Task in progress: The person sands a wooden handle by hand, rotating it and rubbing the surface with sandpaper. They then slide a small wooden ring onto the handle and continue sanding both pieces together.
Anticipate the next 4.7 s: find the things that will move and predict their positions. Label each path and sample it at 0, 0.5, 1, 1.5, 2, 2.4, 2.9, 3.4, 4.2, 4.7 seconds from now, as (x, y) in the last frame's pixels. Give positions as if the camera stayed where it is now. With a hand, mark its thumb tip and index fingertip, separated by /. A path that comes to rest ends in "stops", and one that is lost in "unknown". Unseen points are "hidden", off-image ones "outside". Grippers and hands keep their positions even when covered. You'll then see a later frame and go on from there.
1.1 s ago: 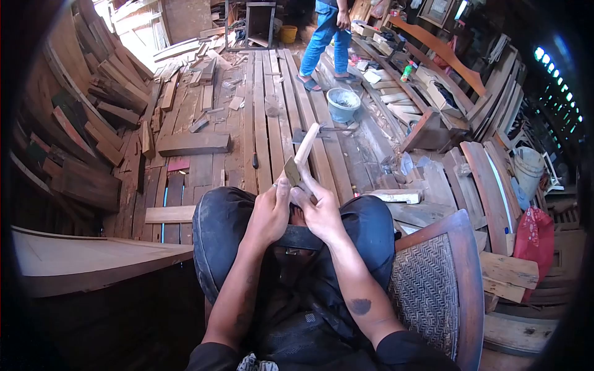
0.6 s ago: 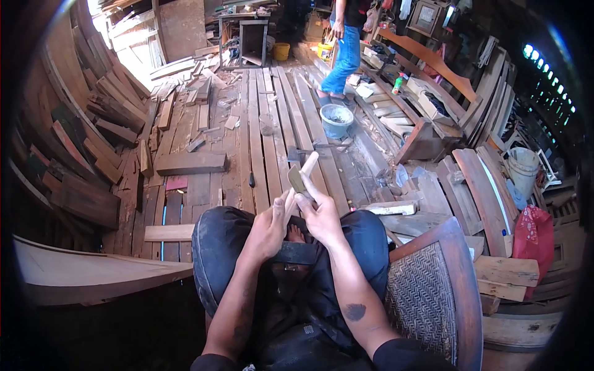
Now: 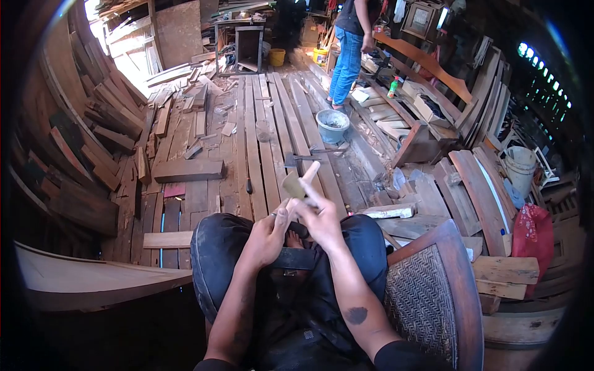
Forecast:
wooden handle: (298, 190) (296, 194) (288, 202) (267, 192) (274, 198) (275, 200) (281, 193) (257, 193) (248, 197) (242, 204)
olive-brown piece of sandpaper: (293, 185) (291, 195) (286, 199) (267, 201) (277, 209) (280, 207) (283, 203) (254, 195) (233, 185) (215, 181)
left hand: (284, 209)/(287, 208) (289, 214)/(287, 205) (282, 207)/(277, 200) (266, 202)/(267, 202) (280, 209)/(269, 192) (280, 209)/(274, 194) (277, 209)/(275, 210) (247, 196)/(250, 203) (224, 191)/(231, 199) (208, 187)/(215, 197)
right hand: (294, 203)/(300, 181) (293, 207)/(297, 185) (288, 211)/(291, 183) (279, 215)/(282, 189) (285, 211)/(274, 200) (291, 208)/(279, 197) (287, 210)/(282, 199) (273, 224)/(272, 202) (271, 226)/(269, 209) (266, 235)/(264, 213)

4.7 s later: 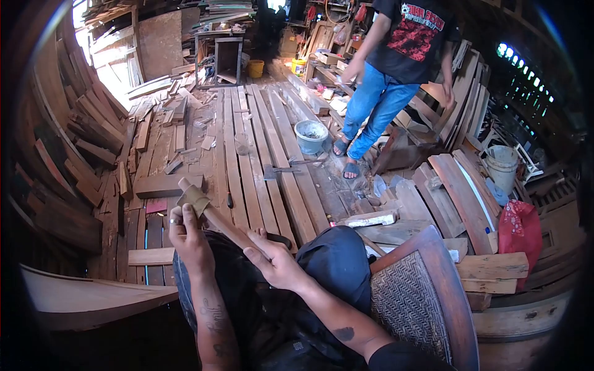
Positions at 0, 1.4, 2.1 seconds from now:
wooden handle: (222, 222) (236, 250) (236, 267)
olive-brown piece of sandpaper: (194, 199) (223, 243) (219, 257)
left hand: (187, 206)/(194, 215) (215, 245)/(217, 247) (213, 257)/(217, 237)
right hand: (247, 251)/(244, 230) (258, 281)/(255, 259) (259, 296)/(257, 274)

